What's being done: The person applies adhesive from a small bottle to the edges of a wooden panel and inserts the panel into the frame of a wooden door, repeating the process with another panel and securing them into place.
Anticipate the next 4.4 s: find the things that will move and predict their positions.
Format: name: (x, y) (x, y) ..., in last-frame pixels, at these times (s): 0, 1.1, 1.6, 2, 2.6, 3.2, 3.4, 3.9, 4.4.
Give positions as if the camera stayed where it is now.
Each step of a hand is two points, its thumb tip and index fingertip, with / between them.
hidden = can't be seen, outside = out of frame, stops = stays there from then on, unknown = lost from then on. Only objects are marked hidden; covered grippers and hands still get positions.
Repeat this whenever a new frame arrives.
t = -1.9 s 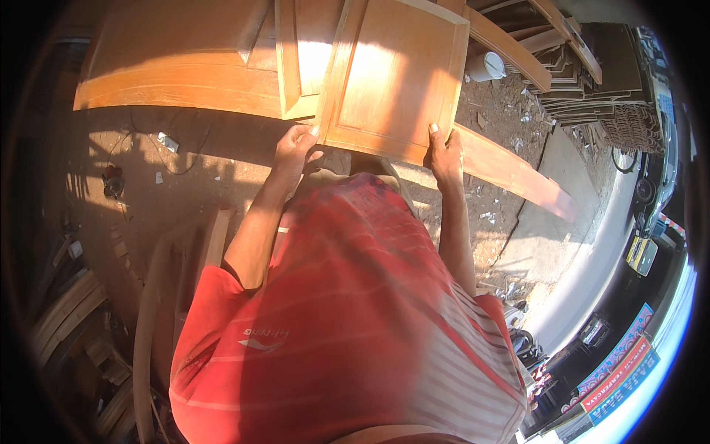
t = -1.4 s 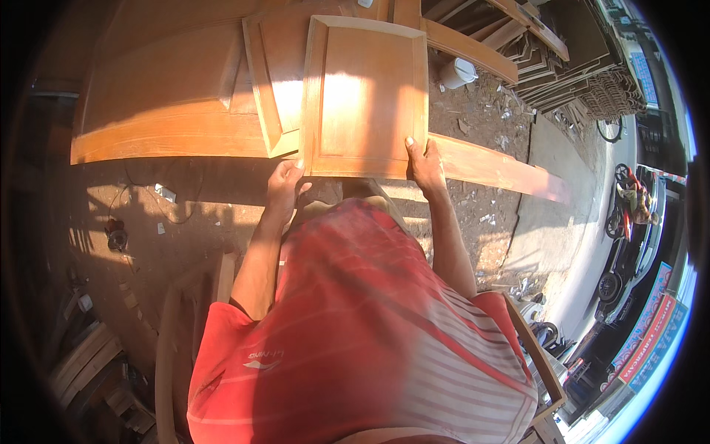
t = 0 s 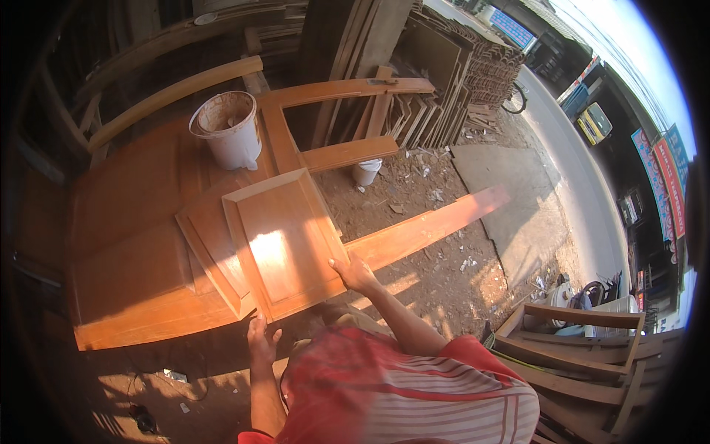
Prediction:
left hand: (259, 313)/(263, 316) (258, 317)/(263, 317) (264, 310)/(269, 313) (266, 315)/(269, 317) (269, 314)/(267, 320) (268, 315)/(267, 325) (266, 315)/(267, 321) (268, 311)/(269, 319) (286, 325)/(293, 327)

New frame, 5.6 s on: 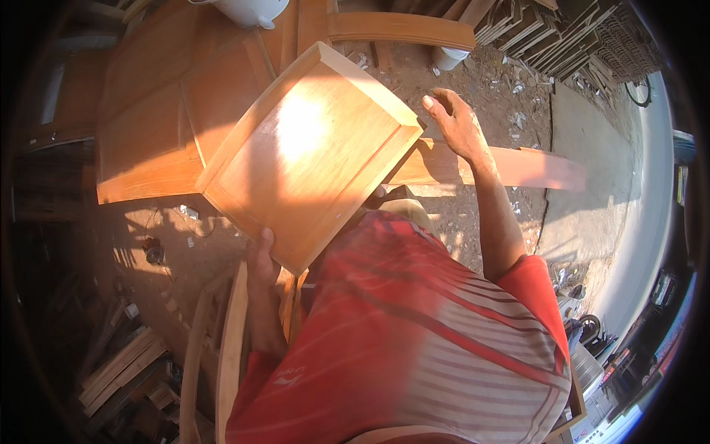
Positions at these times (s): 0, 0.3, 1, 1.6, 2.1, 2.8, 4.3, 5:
beveled wooden door panel: (305, 152) (393, 160) (496, 110) (528, 101) (521, 108) stops
left hand: (267, 229)/(274, 212) (322, 201)/(334, 191) (457, 102)/(439, 100) (485, 101)/(474, 104) (476, 107)/(466, 109) (473, 108)/(465, 111) (464, 69)/(445, 60) (463, 71)/(445, 62)
right hand: (430, 99)/(439, 92) (475, 134)/(468, 131) (545, 108)/(539, 107) (570, 102)/(568, 111) (561, 106)/(560, 113) (559, 105)/(559, 112) (559, 102)/(560, 110) (557, 96)/(557, 104)

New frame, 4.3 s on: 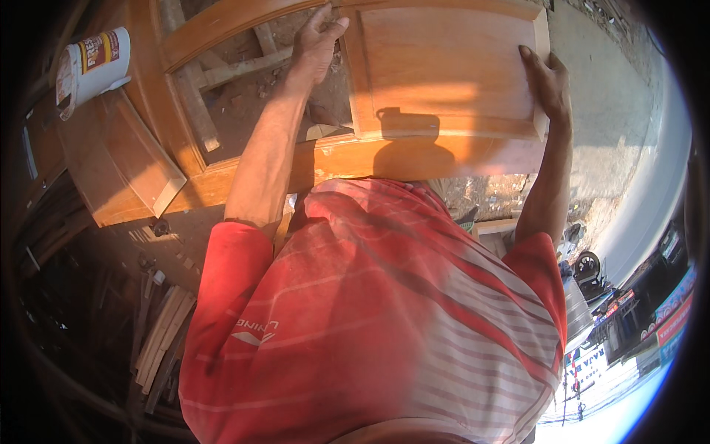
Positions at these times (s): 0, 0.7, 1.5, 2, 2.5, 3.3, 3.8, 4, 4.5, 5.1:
beveled wooden door panel: (446, 64) (444, 62) (443, 64) (439, 68) (440, 67) (479, 62) (502, 58) (458, 54) (358, 105) (303, 187)
left hand: (346, 22)/(330, 9) (343, 25)/(329, 13) (350, 70)/(357, 75) (346, 72)/(346, 71) (344, 68)/(353, 70) (377, 5)/(385, 6) (434, 14)/outside (362, 15)/outside (218, 264)/(157, 130) (175, 343)/(167, 280)
right hand: (523, 50)/(531, 57) (518, 41)/(526, 47) (516, 42)/(524, 50) (509, 46)/(520, 52) (512, 49)/(519, 52) (549, 50)/(556, 59) (597, 78)/(589, 68) (556, 38)/(559, 40) (443, 13)/(426, 17) (367, 64)/(348, 63)

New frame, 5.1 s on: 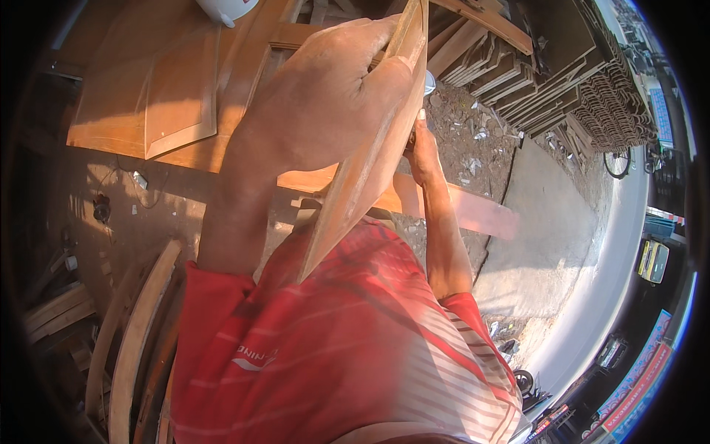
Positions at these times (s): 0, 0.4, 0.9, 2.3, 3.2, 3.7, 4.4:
beveled wooden door panel: (377, 150) (439, 201) (504, 187) (480, 55) (448, 61) (449, 60) (448, 51)
left hand: (407, 62)/(408, 55) (497, 113)/(493, 69) (505, 138)/(501, 107) (431, 9)/(418, 1) (397, 24)/(388, 14) (404, 19)/(391, 12) (399, 26)/(387, 19)
right hand: (423, 114)/(399, 117) (477, 175)/(455, 132) (535, 233)/(528, 188) (526, 89)/(521, 94) (496, 73)/(489, 80) (497, 70)/(492, 71) (491, 70)/(488, 83)

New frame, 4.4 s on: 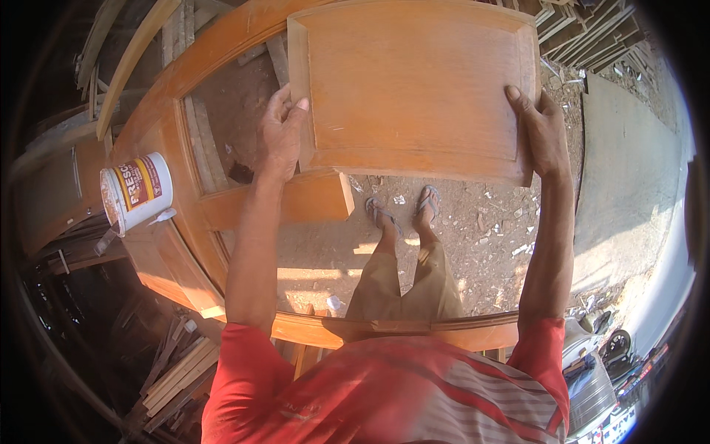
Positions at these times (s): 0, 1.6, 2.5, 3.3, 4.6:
beveled wooden door panel: (413, 87) (442, 75) (441, 81) (437, 76) (428, 75)
left hand: (308, 101)/(295, 86) (346, 124)/(344, 132) (343, 125)/(342, 137) (337, 126)/(337, 141) (332, 126)/(336, 136)
right hand: (508, 88)/(513, 95) (540, 58)/(542, 65) (538, 76)/(540, 80) (530, 68)/(535, 73) (526, 60)/(527, 68)

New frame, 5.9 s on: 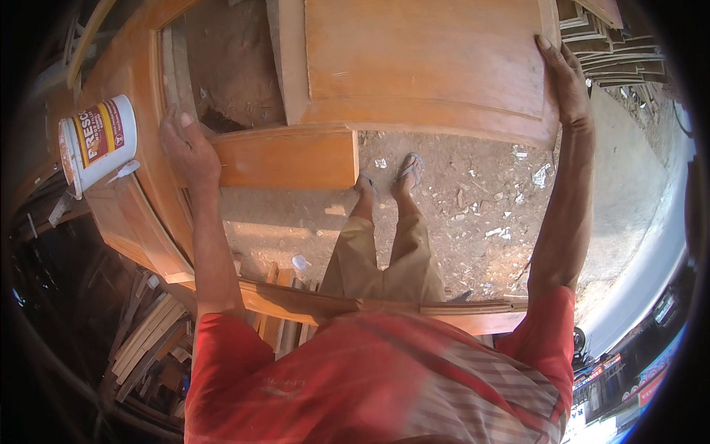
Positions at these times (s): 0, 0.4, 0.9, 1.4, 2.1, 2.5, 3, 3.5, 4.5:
beveled wooden door panel: (424, 53) (408, 42) (395, 40) (357, 41) (326, 36) (331, 44) (333, 46) (306, 57) (285, 48)
left hand: (192, 111)/(179, 103) (202, 117)/(181, 102) (188, 144)/(171, 134) (191, 143)/(175, 133) (196, 136)/(180, 126) (195, 139)/(181, 127) (220, 190)/(230, 179) (218, 166)/(230, 145) (222, 163)/(232, 144)
right hand: (546, 41)/(533, 32) (534, 38)/(520, 32) (534, 16)/(516, 19) outside/(480, 1) outside outside outside/(472, 2) outside outside/(411, 4)

